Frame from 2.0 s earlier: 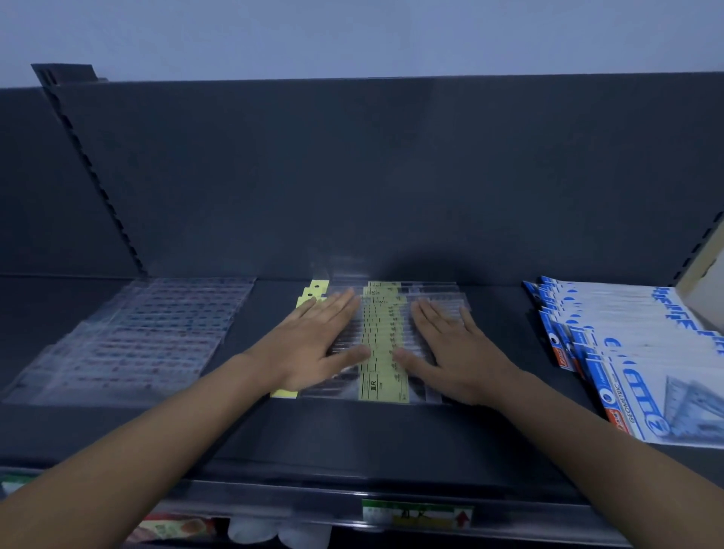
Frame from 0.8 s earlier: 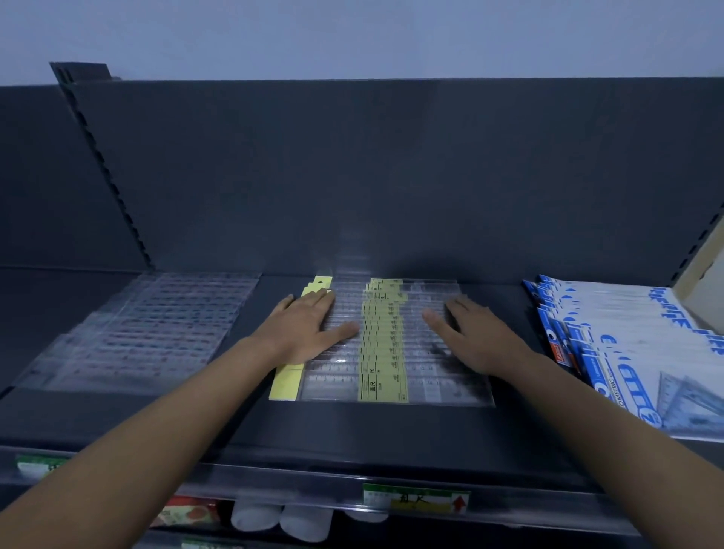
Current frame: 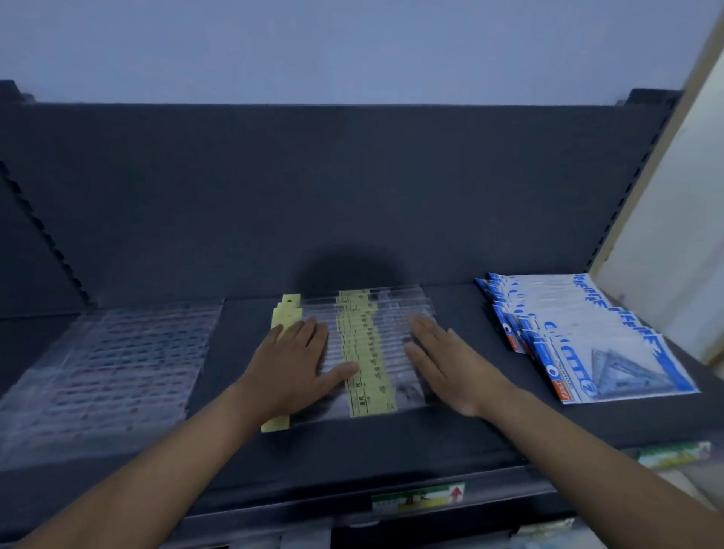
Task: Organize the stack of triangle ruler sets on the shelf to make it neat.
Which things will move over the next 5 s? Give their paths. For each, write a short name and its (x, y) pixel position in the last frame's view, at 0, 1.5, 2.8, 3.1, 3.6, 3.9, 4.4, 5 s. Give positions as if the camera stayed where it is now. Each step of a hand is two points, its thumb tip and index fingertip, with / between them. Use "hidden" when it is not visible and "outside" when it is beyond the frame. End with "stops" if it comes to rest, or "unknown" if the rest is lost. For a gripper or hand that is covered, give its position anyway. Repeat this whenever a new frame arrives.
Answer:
stack of blue and white triangle ruler packs: (586, 336) (593, 325) (644, 347) (617, 338) (613, 331) (621, 334) (651, 345) (689, 343)
left hand: (353, 364)/(328, 317) (579, 351)/(523, 277) (575, 378)/(549, 311) (560, 357)/(541, 330) (562, 348)/(534, 307) (574, 370)/(534, 282) (581, 384)/(537, 286) (612, 391)/(563, 276)
right hand: (404, 348)/(410, 313) (619, 343)/(548, 272) (656, 373)/(596, 290) (638, 354)/(591, 270) (628, 343)/(596, 264) (630, 346)/(597, 270) (651, 364)/(647, 268) (683, 383)/(668, 282)

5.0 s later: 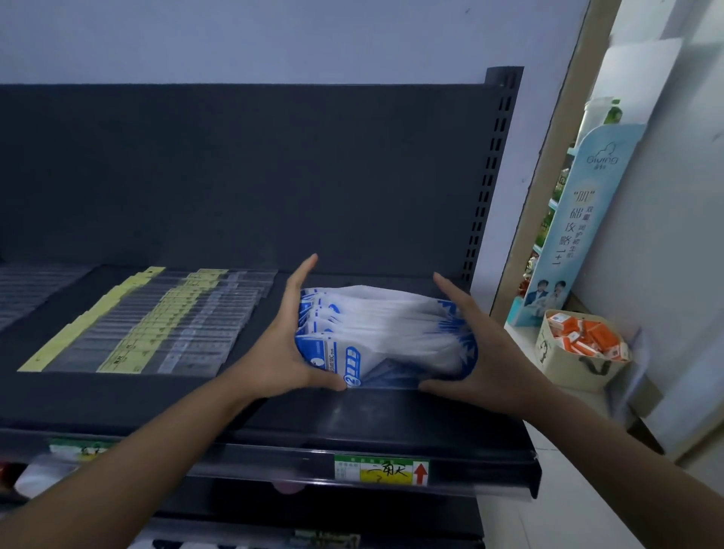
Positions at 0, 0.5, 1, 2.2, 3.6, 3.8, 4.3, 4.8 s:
stack of blue and white triangle ruler packs: (385, 337) (385, 330) (382, 332) (381, 337) (377, 364) (377, 356) (381, 342) (382, 349)
left hand: (347, 388)/(314, 258) (339, 362)/(342, 315) (343, 382)/(358, 324) (331, 381)/(350, 321) (379, 345)/(369, 302) (381, 341)/(368, 300) (382, 331)/(369, 291) (376, 294)/(363, 265)
right hand: (414, 389)/(432, 275) (426, 373)/(441, 281) (417, 382)/(423, 302) (416, 391)/(425, 316) (385, 338)/(395, 305) (389, 336)/(394, 304) (393, 329)/(398, 299) (398, 296)/(413, 270)

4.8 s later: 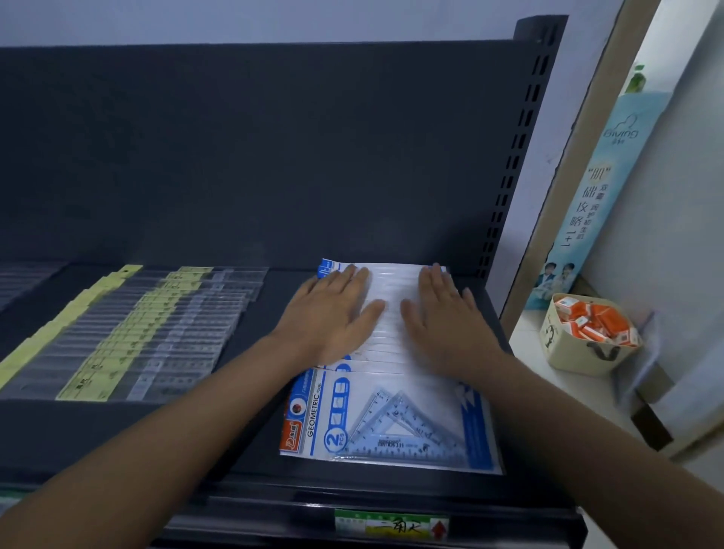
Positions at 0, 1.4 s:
left hand: (380, 301)/(365, 264) (369, 331)/(335, 292)
right hand: (406, 302)/(423, 269) (402, 364)/(417, 318)

